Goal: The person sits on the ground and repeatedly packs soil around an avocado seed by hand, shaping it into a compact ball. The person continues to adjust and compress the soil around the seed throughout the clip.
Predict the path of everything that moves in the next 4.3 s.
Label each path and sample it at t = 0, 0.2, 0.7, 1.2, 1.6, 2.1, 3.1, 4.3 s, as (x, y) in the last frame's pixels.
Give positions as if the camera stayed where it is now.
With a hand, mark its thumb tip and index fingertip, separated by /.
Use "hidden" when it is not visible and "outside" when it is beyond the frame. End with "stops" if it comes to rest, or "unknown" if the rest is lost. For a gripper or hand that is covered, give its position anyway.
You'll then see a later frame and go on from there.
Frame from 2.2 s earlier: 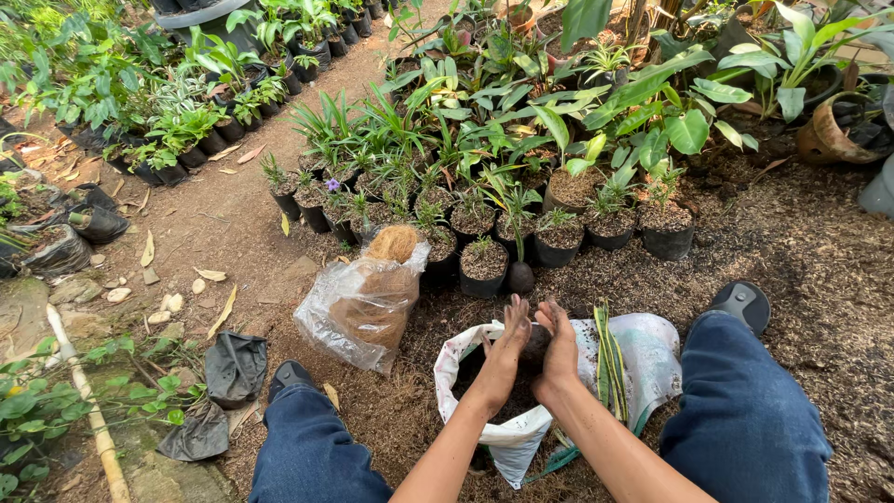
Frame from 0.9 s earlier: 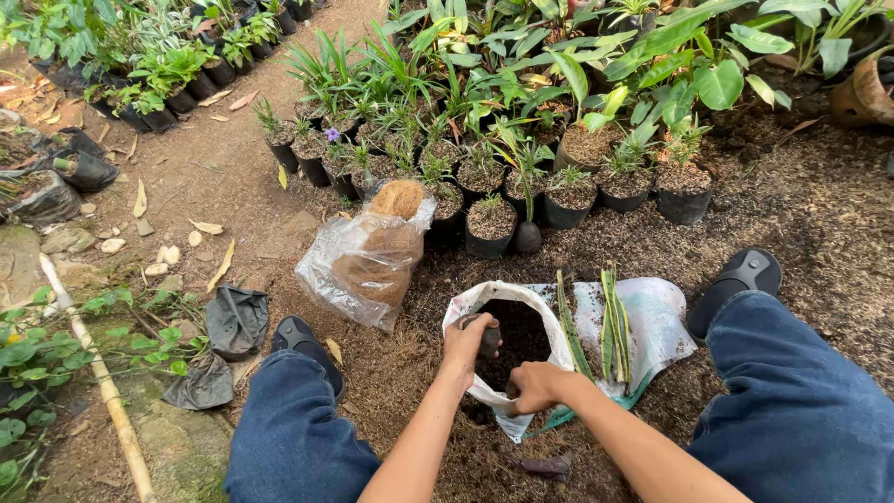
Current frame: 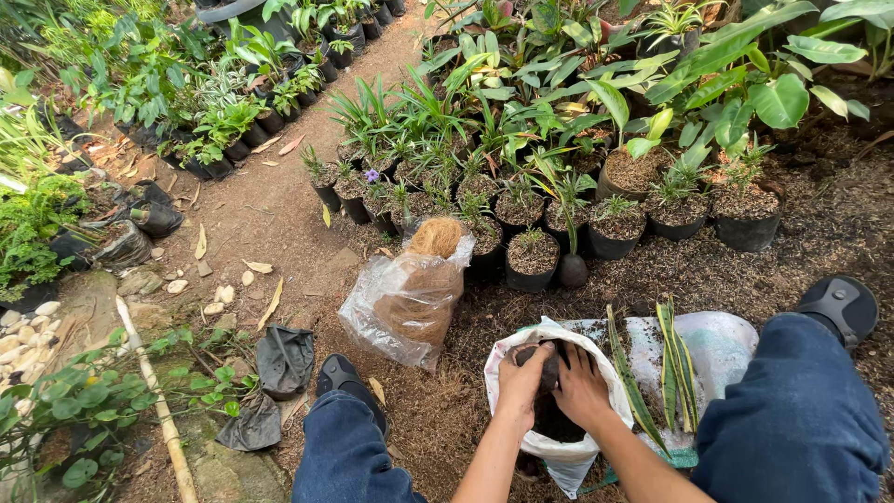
left hand: (549, 347)/(545, 348) (549, 347)/(538, 347) (547, 347)/(538, 349) (554, 368)/(545, 358) (543, 367)/(537, 357) (558, 372)/(546, 371) (543, 354)/(537, 337) (554, 357)/(546, 353)
right hand: (555, 394)/(559, 345) (530, 386)/(553, 334) (525, 398)/(528, 368) (564, 342)/(554, 349) (558, 348)/(540, 353) (568, 345)/(542, 358) (562, 344)/(545, 351) (588, 330)/(562, 329)

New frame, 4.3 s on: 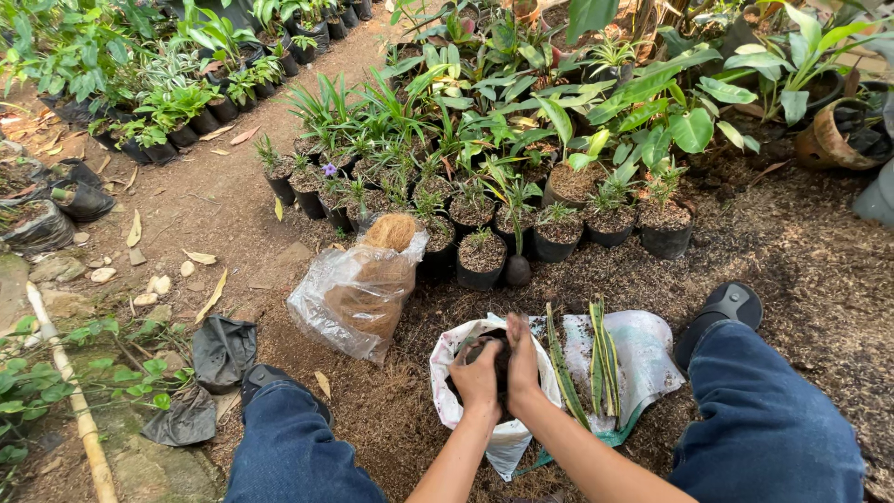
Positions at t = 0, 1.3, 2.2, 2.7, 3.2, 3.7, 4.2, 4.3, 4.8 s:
dark soil ball: (492, 358) (501, 342) (497, 346) (494, 345) (496, 343) (497, 343) (493, 326) (493, 334) (490, 324)
left hand: (497, 341)/(490, 338) (501, 321)/(501, 308) (481, 330)/(483, 305) (475, 323)/(474, 305) (473, 321)/(500, 327) (479, 317)/(473, 296) (493, 305)/(498, 301) (487, 310)/(492, 310) (469, 298)/(467, 279)
right hand: (528, 316)/(505, 317) (521, 306)/(505, 298) (507, 320)/(489, 332) (504, 321)/(497, 318) (513, 312)/(503, 310) (505, 309)/(489, 323) (518, 286)/(495, 289) (516, 292)/(491, 294) (494, 297)/(482, 305)

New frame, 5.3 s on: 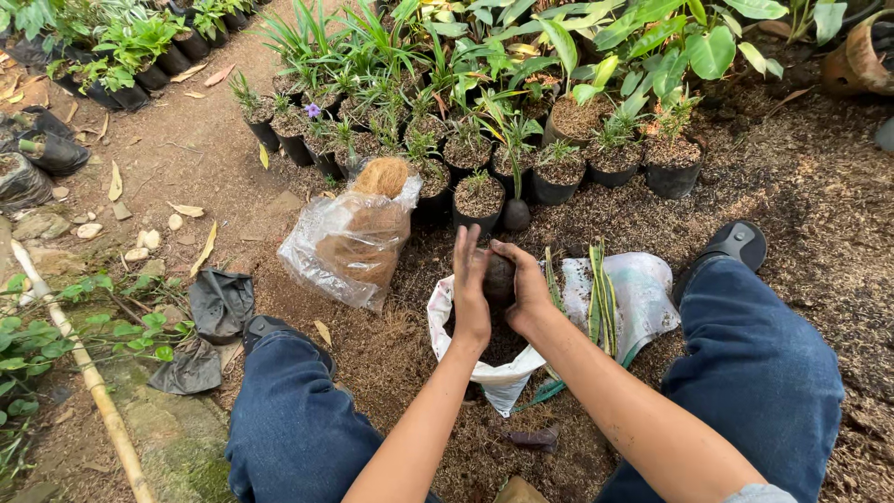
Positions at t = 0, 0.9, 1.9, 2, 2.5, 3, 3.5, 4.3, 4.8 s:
dark soil ball: (497, 277) (487, 288) (478, 291) (467, 290) (458, 286) (459, 283) (470, 289) (509, 283) (507, 277)
left hand: (477, 253)/(464, 228) (468, 259)/(472, 244) (468, 268)/(462, 238) (451, 266)/(454, 238) (436, 268)/(442, 244) (438, 266)/(444, 245) (450, 264)/(454, 249) (513, 280)/(502, 254) (488, 313)/(489, 237)
right hand: (499, 244)/(488, 247) (502, 247)/(480, 250) (544, 239)/(497, 227) (536, 238)/(500, 227) (456, 285)/(469, 283) (457, 286)/(475, 278) (465, 279)/(472, 286) (515, 255)/(506, 261) (506, 242)/(494, 248)

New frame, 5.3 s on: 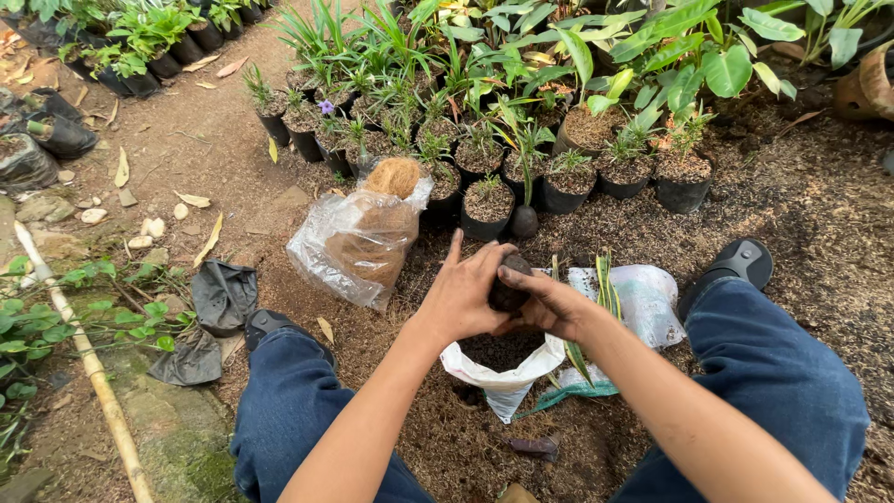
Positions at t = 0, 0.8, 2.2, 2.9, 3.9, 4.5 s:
left hand: (517, 320)/(511, 247) (517, 320)/(518, 262) (529, 315)/(521, 249) (524, 322)/(522, 265) stops
right hand: (505, 270)/(494, 266) (496, 312)/(486, 271) (498, 303)/(491, 271) (495, 309)/(490, 284) (501, 308)/(493, 280) (512, 303)/(495, 263)

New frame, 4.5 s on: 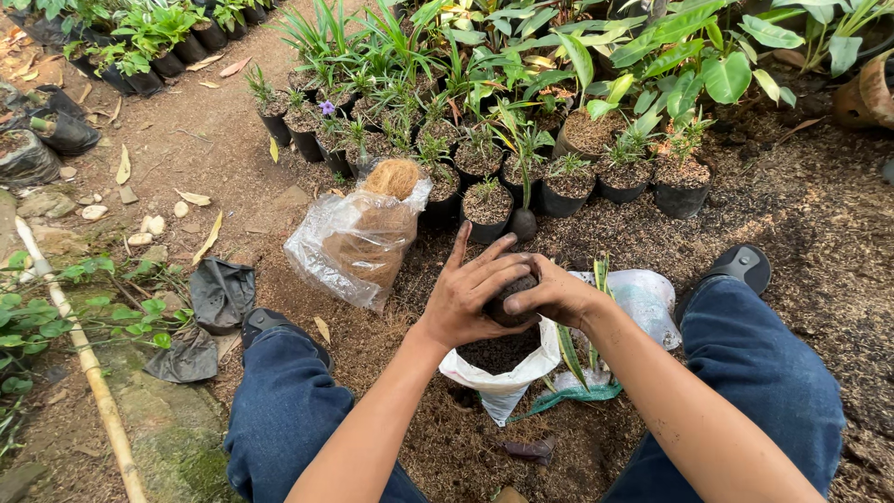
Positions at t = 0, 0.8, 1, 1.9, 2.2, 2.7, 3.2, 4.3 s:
right hand: (510, 309)/(493, 269) (495, 308)/(491, 290) (498, 309)/(492, 281) (493, 303)/(493, 277) (509, 304)/(493, 270) (501, 311)/(491, 278) (507, 309)/(493, 268) (502, 296)/(494, 270)

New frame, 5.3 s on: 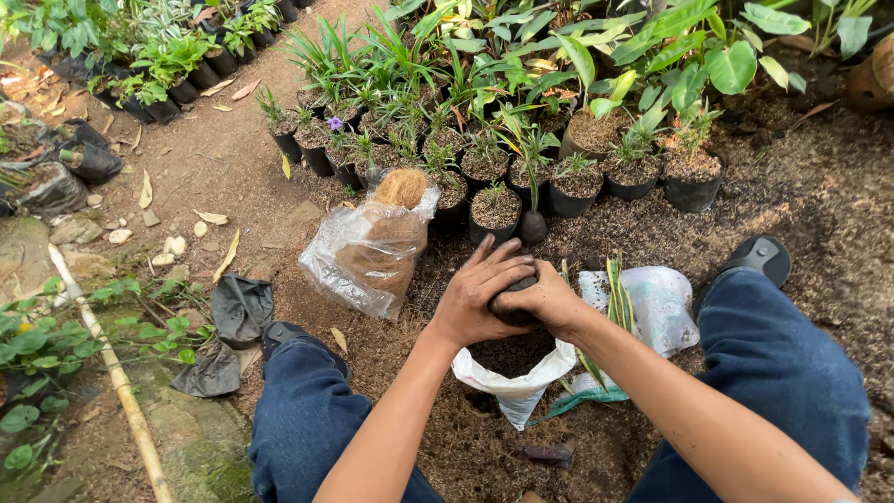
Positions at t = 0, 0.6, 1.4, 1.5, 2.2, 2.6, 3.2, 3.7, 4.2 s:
left hand: (531, 323)/(532, 269) (540, 318)/(526, 259) (536, 320)/(521, 265) (534, 319)/(521, 266) (511, 342)/(517, 288) (509, 319)/(515, 264) (533, 325)/(524, 259) (528, 324)/(525, 271) (524, 322)/(520, 266)

